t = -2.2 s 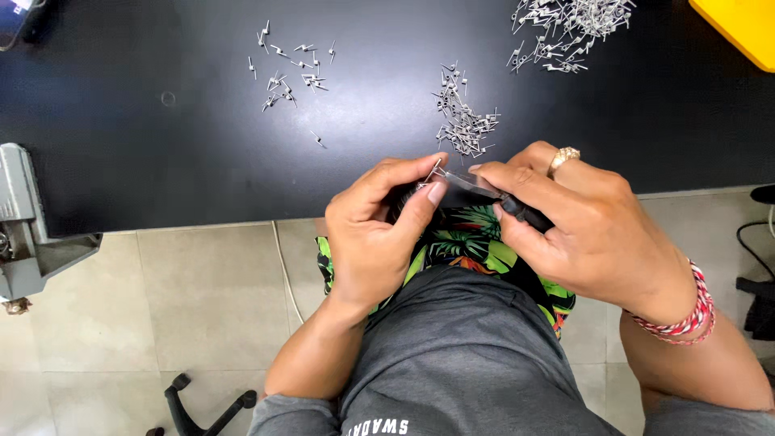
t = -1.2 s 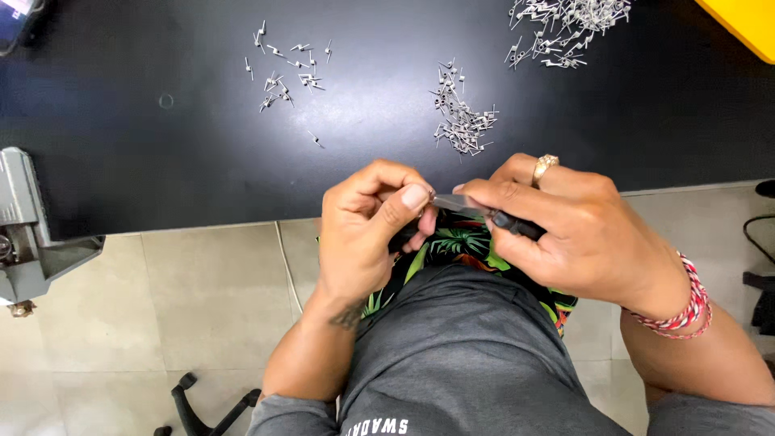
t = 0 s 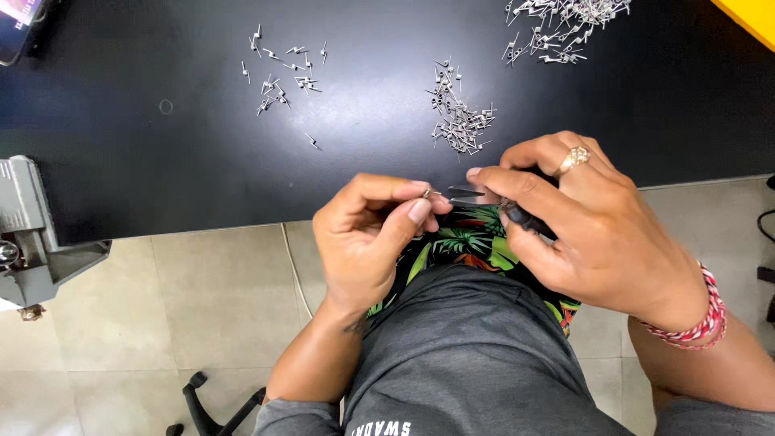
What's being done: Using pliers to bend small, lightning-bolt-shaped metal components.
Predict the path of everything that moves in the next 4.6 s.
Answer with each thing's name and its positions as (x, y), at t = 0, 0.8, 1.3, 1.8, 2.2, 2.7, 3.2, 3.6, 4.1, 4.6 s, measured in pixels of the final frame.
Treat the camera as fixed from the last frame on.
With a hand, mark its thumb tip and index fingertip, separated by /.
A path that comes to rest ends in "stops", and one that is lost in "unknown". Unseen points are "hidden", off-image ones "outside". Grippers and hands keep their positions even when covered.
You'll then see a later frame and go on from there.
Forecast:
black-handled needle-nose pliers: (500, 203) (500, 257) (500, 247) (501, 157) (512, 139) (547, 181) (521, 194) (489, 197) (490, 203) (487, 208)
black-handled pin tool: (408, 218) hidden hidden (258, 181) (371, 203) (445, 223) (408, 224) (409, 226) (399, 204) (407, 218)
small metal torsion spring: (430, 193) (412, 287) (401, 287) hidden hidden hidden hidden hidden hidden hidden
small metal torsion spring: hidden hidden hidden hidden hidden (486, 206) (428, 176) (433, 178) (431, 175) (432, 186)
left hand: (422, 203)/(422, 194) (407, 280)/(401, 266) (403, 282)/(382, 265) (239, 145)/(239, 147) (395, 195)/(397, 173) (475, 216)/(472, 186) (415, 184)/(425, 178) (420, 186)/(424, 179) (431, 194)/(430, 169) (422, 187)/(421, 184)
right hand: (508, 204)/(480, 176) (510, 241)/(467, 233) (498, 243)/(477, 218) (513, 153)/(486, 152) (517, 146)/(502, 129) (498, 204)/(519, 190) (506, 194)/(496, 176) (493, 192)/(465, 168) (501, 211)/(469, 177) (496, 215)/(467, 185)

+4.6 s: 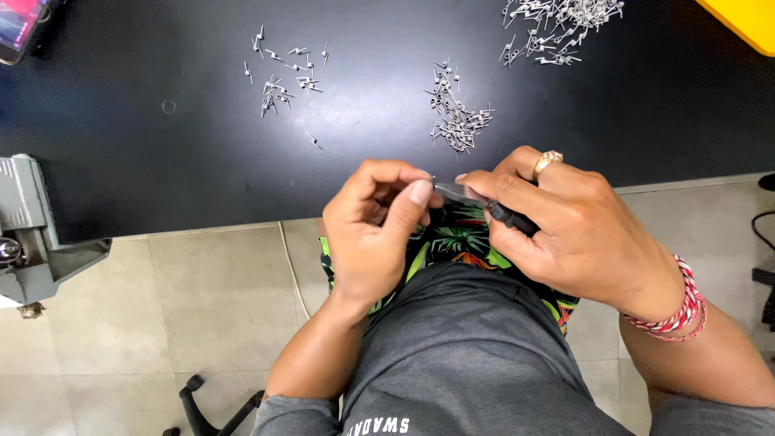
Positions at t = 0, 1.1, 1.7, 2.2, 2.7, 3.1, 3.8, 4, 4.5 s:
black-handled needle-nose pliers: (487, 205) (539, 128) (526, 121) (529, 158) (526, 166) (484, 196) (484, 190) (481, 191) (486, 200)
black-handled pin tool: (408, 214) (298, 197) (386, 199) (436, 209) (404, 201) (399, 218) (398, 221) (404, 218) (393, 204)
small metal torsion spring: hidden hidden hidden (478, 185) (441, 173) (420, 172) (417, 177) (424, 179) (424, 175)
left hand: (423, 184)/(422, 181) (296, 161)/(258, 103) (404, 196)/(410, 165) (462, 199)/(455, 175) (431, 181)/(438, 171) (411, 179)/(412, 177) (410, 184)/(412, 180) (415, 184)/(416, 182) (425, 189)/(423, 168)
right hand: (495, 212)/(467, 183) (543, 140)/(527, 121) (531, 120)/(516, 110) (483, 174)/(500, 154) (496, 182)/(494, 153) (481, 205)/(456, 179) (489, 186)/(464, 167) (484, 185)/(463, 170) (495, 210)/(469, 183)

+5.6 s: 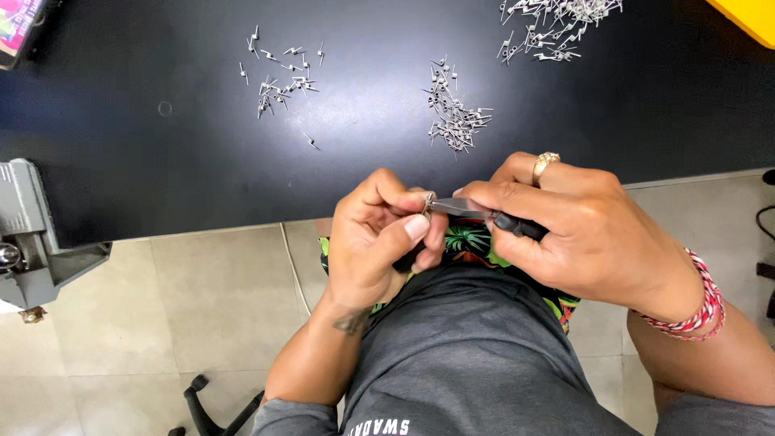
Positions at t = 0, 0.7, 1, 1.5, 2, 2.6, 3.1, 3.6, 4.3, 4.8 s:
black-handled needle-nose pliers: (490, 216) (488, 212) (488, 233) (555, 133) (496, 116) (563, 107) (560, 158) (515, 194) (491, 192) (492, 202)
black-handled pin tool: (409, 248) (392, 224) (377, 216) (351, 205) (328, 194) (436, 202) (441, 207) (406, 217) (408, 222) (401, 204)
small metal torsion spring: (430, 200) (429, 210) (424, 237) (311, 160) stops
small metal torsion spring: hidden hidden hidden hidden hidden (509, 155) (484, 184) (428, 165) (436, 174) (436, 175)
left hand: (424, 219)/(407, 220) (421, 216)/(418, 207) (417, 239)/(416, 232) (261, 150)/(244, 142) (340, 172)/(341, 158) (471, 188)/(476, 167) (473, 196)/(467, 171) (419, 174)/(427, 166) (423, 182)/(427, 176) (434, 195)/(433, 169)
right hand: (496, 217)/(463, 205) (494, 208)/(460, 185) (482, 227)/(459, 209) (545, 137)/(539, 122) (516, 114)/(486, 112) (524, 156)/(538, 114) (487, 186)/(532, 154) (496, 206)/(480, 168) (483, 195)/(455, 169) (499, 209)/(466, 176)

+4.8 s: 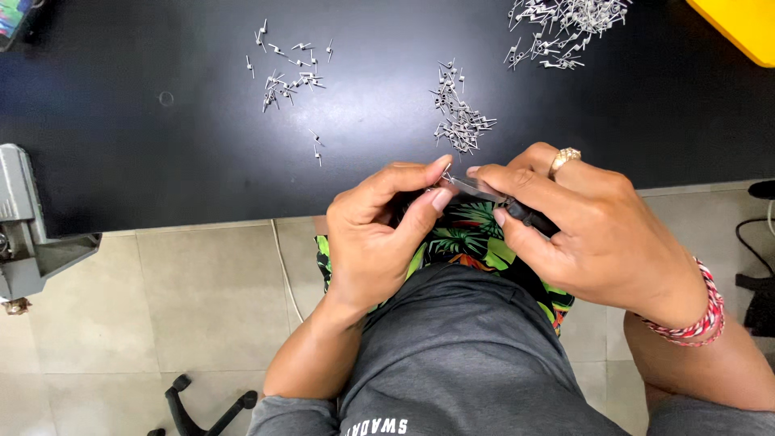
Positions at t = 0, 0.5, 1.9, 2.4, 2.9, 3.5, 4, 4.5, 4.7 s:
black-handled needle-nose pliers: (501, 202) (500, 208) (495, 225) (507, 213) (499, 214) (502, 246) (507, 228) (476, 254) (488, 239)
black-handled pin tool: (411, 201) (411, 213) (418, 243) (413, 235) (399, 225) (377, 261) (363, 253) (333, 222) (322, 210)
small metal torsion spring: (447, 173) (450, 176) (441, 217) (431, 206) (432, 214) (414, 271) (397, 262) (409, 262) (395, 260)
left hand: (444, 194)/(445, 167) (449, 195)/(447, 173) (435, 207)/(442, 188) (418, 209)/(424, 204) (428, 219)/(426, 211) (410, 263)/(400, 248) (389, 254)/(375, 235) (399, 254)/(401, 255) (386, 250)/(385, 247)
right hand: (507, 210)/(477, 176) (505, 215)/(475, 180) (493, 219)/(470, 207) (507, 209)/(478, 186) (504, 213)/(476, 187) (507, 234)/(477, 226) (507, 216)/(480, 204) (472, 247)/(441, 225) (491, 227)/(466, 204)

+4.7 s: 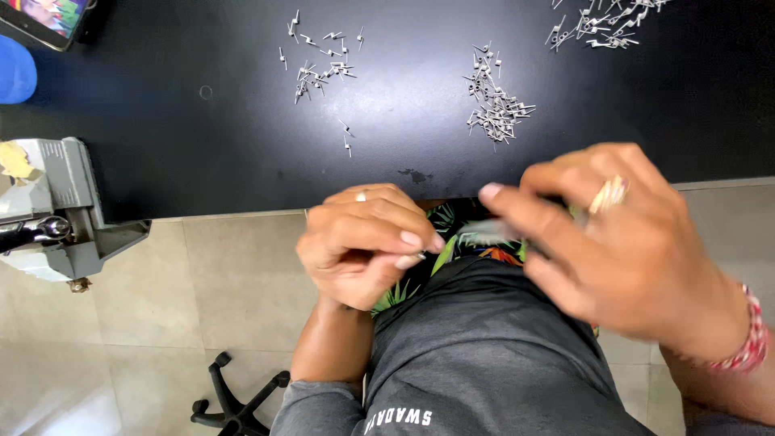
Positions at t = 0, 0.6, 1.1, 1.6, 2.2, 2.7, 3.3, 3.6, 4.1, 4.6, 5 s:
black-handled needle-nose pliers: (521, 234) (534, 134) (589, 115) (571, 165) (526, 179) (527, 186) (523, 195) (525, 204) (540, 197) (524, 216) (552, 202)
black-handled pin tool: (349, 202) (328, 178) (446, 190) (474, 203) (439, 212) (426, 188) (428, 198) (439, 236) (427, 216) (403, 225) (379, 234)
small metal torsion spring: hidden hidden hidden (517, 181) (460, 158) (461, 161) (459, 171) (465, 186) (453, 182) (460, 210) (417, 237)
left hand: (412, 244)/(411, 241) (327, 135)/(327, 134) (473, 185)/(484, 162) (508, 190)/(508, 171) (452, 168)/(452, 163) (456, 173)/(459, 155) (469, 194)/(446, 169) (460, 206)/(438, 204) (453, 189)/(443, 154) (451, 212)/(450, 208) (410, 236)/(402, 224)
right hand: (524, 221)/(497, 197) (556, 128)/(526, 133) (562, 126)/(560, 114) (523, 182)/(544, 162) (531, 175)/(501, 148) (538, 188)/(502, 160) (537, 196)/(502, 169) (538, 204)/(497, 183) (546, 192)/(513, 167) (528, 211)/(492, 191) (552, 194)/(535, 184)

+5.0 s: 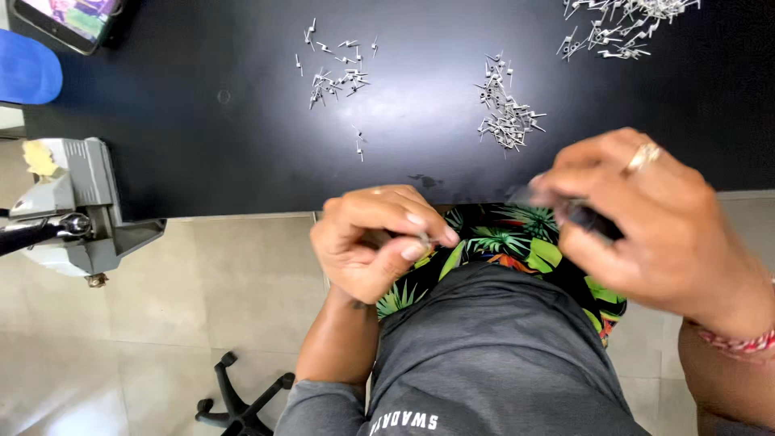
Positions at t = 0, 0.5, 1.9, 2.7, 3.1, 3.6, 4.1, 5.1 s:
black-handled needle-nose pliers: (561, 208) (538, 128) (542, 188) (532, 192) (529, 200) (535, 218) (536, 204) (583, 156)
black-handled pin tool: (390, 236) (321, 178) (438, 217) (436, 195) (442, 207) (448, 236) (421, 226) hidden
small metal torsion spring: hidden hidden (461, 163) (469, 163) (471, 177) (469, 204) (447, 187) hidden
left hand: (420, 239)/(413, 226) (303, 136)/(302, 126) (452, 172)/(455, 168) (471, 180)/(468, 157) (460, 173)/(458, 176) (461, 209)/(465, 202) (445, 195)/(438, 170) (355, 178)/(339, 172)
right hand: (561, 200)/(544, 190) (559, 124)/(531, 124) (543, 189)/(513, 164) (548, 201)/(512, 167) (547, 205)/(508, 180) (551, 214)/(513, 203) (541, 204)/(514, 179) (585, 166)/(578, 148)

